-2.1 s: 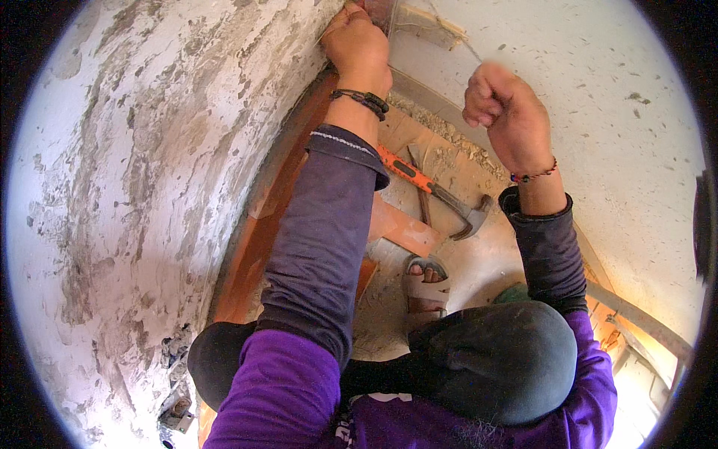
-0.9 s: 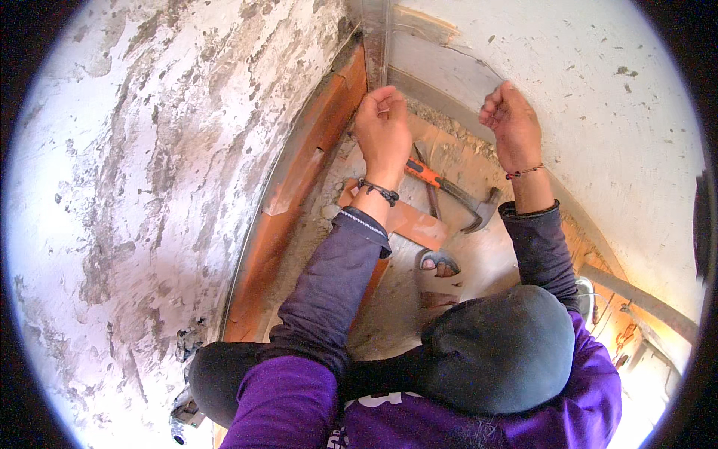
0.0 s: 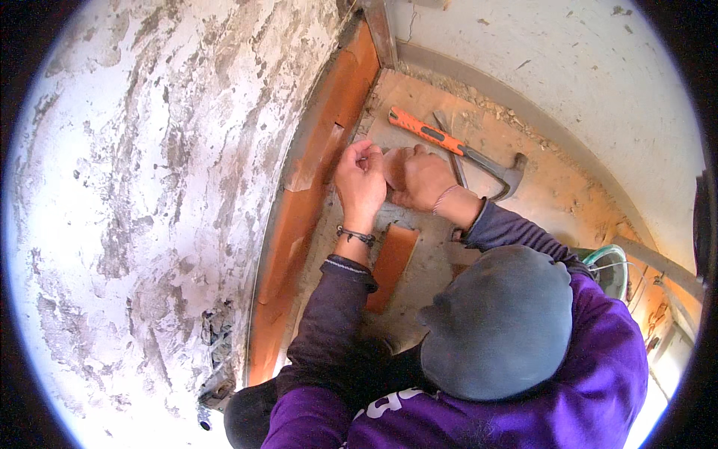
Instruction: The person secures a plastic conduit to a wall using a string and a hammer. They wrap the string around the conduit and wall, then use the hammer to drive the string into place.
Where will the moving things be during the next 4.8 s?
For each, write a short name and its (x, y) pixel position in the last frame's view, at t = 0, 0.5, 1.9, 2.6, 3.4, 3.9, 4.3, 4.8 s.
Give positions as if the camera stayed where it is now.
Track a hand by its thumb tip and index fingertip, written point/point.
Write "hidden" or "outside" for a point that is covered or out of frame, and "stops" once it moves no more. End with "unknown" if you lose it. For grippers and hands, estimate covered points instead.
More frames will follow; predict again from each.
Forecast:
short orange brick tile piece: (395, 167) (349, 48) (338, 33) (344, 24) (376, 15) stops
thin bent metal wire: (413, 20) (413, 20) (413, 20) (413, 20) (409, 7) outside stops
left hand: (374, 148)/(368, 144) (355, 122)/(338, 114) (365, 68)/(316, 61) (370, 64)/(332, 47) (357, 10)/(344, 5) (345, 8)/outside (351, 7)/(346, 1) (355, 12)/(345, 3)
right hand: (398, 192)/(409, 160) (337, 54)/(348, 52) (320, 34)/(351, 46) (327, 30)/(355, 38) (398, 18)/(412, 13) (420, 3)/(415, 10) (431, 1)/(426, 12) (427, 5)/(420, 15)

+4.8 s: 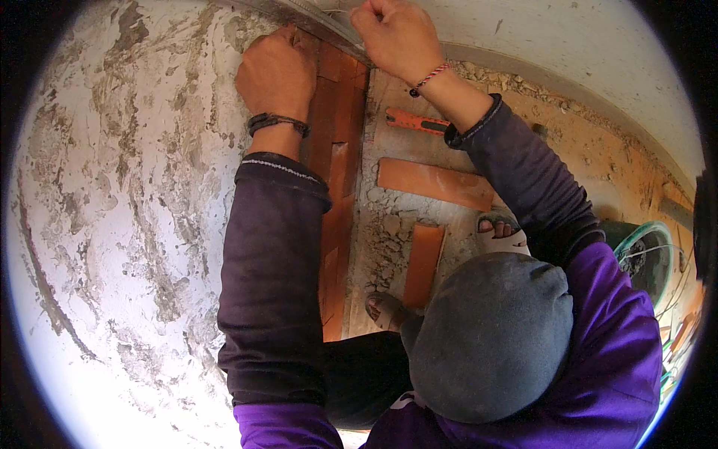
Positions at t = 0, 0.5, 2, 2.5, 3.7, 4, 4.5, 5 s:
thin bent metal wire: (339, 11) (341, 9) (391, 65) (392, 46) (371, 56) (361, 78) (253, 100) (240, 55)
thin pale guide string: hidden hidden hidden hidden (292, 223) (293, 222) (292, 236) (281, 236)
left hand: (304, 38)/(294, 31) (309, 34)/(299, 28) (304, 32)/(294, 40) (308, 41)/(297, 39) (327, 95)/(324, 101) (362, 115)/(362, 109) (266, 101)/(277, 100) (240, 75)/(231, 72)
right hand: (361, 6)/(365, 16) (355, 5)/(367, 13) (385, 18)/(389, 31) (386, 19)/(391, 28) (369, 30)/(370, 44) (358, 42)/(362, 54) (314, 63)/(316, 64) (268, 61)/(267, 54)

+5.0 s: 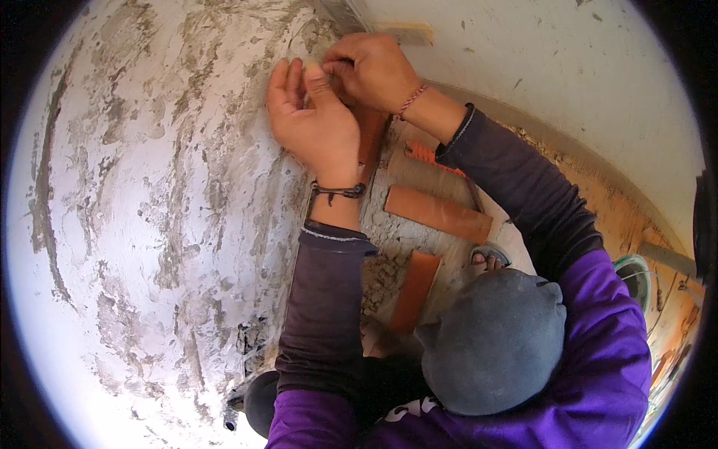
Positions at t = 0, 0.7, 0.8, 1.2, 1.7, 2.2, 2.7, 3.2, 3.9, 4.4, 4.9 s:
thin bent metal wire: (309, 54) (291, 24) (291, 25) (295, 26) (307, 17) (306, 15) (310, 16) (303, 14) (297, 2) outside outside
left hand: (310, 69)/(297, 66) (316, 68)/(313, 54) (314, 63)/(309, 49) (323, 60)/(319, 47) (323, 52)/(329, 39) (343, 39)/(328, 38) (360, 34)/(327, 39) (370, 35)/(309, 32) (358, 24)/(319, 27) (325, 10)/(295, 18) outside
right hand: (329, 68)/(328, 62) (322, 53)/(326, 50) (324, 54)/(329, 53) (331, 58)/(338, 61) (326, 49)/(336, 48) (332, 49)/(341, 48) (333, 52)/(343, 54) (328, 48)/(336, 49) (313, 49)/(327, 44) (317, 39)/(319, 46) (319, 42)/(320, 41)

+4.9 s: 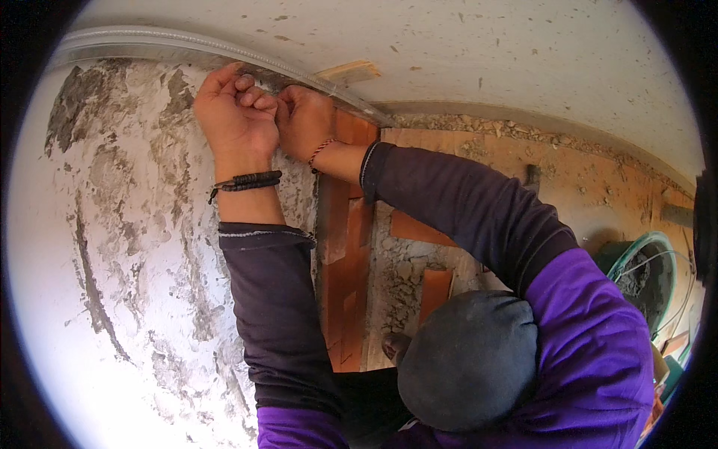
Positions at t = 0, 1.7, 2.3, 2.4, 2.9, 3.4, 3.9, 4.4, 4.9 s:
thin bent metal wire: (249, 72) hidden hidden hidden (286, 47) (312, 43) (309, 49) (327, 51) (355, 66)
thin pale guide string: hidden (318, 263) (326, 250) (326, 251) (323, 254) (328, 251) (330, 250) (324, 254) (325, 258)
left hand: (229, 67)/(240, 70) (299, 92)/(312, 79) (295, 88)/(310, 84) (294, 87)/(310, 85) (290, 87)/(305, 76) (288, 72)/(304, 68) (332, 71)/(308, 64) (309, 81)/(313, 71) (333, 79)/(305, 77)
right hand: (279, 104)/(281, 101) (285, 85)/(287, 83) (285, 47)/(276, 33) (290, 49)/(273, 34) (287, 50)/(285, 41) (338, 51)/(348, 39) (320, 46)/(349, 45) (347, 47)/(374, 47) (376, 66)/(399, 67)

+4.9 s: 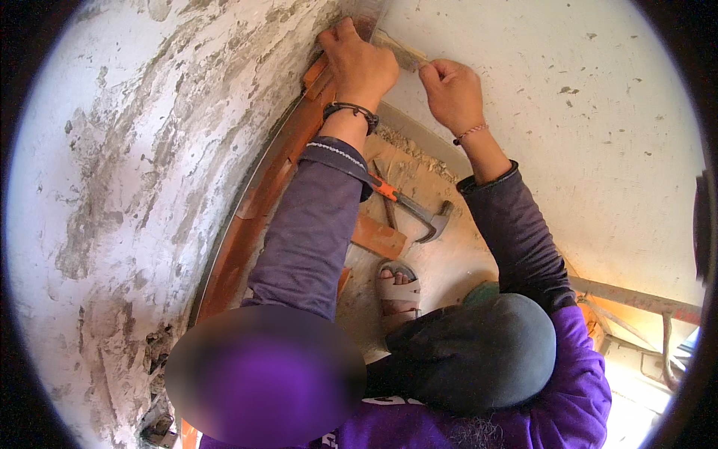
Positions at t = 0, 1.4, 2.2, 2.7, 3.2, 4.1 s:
thin bent metal wire: (406, 52) (383, 56) (385, 64) stops
thin pale guide string: (236, 213) (355, 50) (283, 118) (280, 120) (282, 120) (299, 106)
left hand: (375, 45)/(345, 25) (349, 41)/(346, 33) (277, 143)/(269, 132) (263, 150)/(263, 147) (262, 155)/(263, 152) (295, 127)/(281, 119)
right hand: (423, 65)/(429, 78) (385, 73)/(390, 83) (316, 87)/(309, 95) (312, 98)/(307, 103) (318, 100)/(311, 104) (367, 114)/(359, 117)

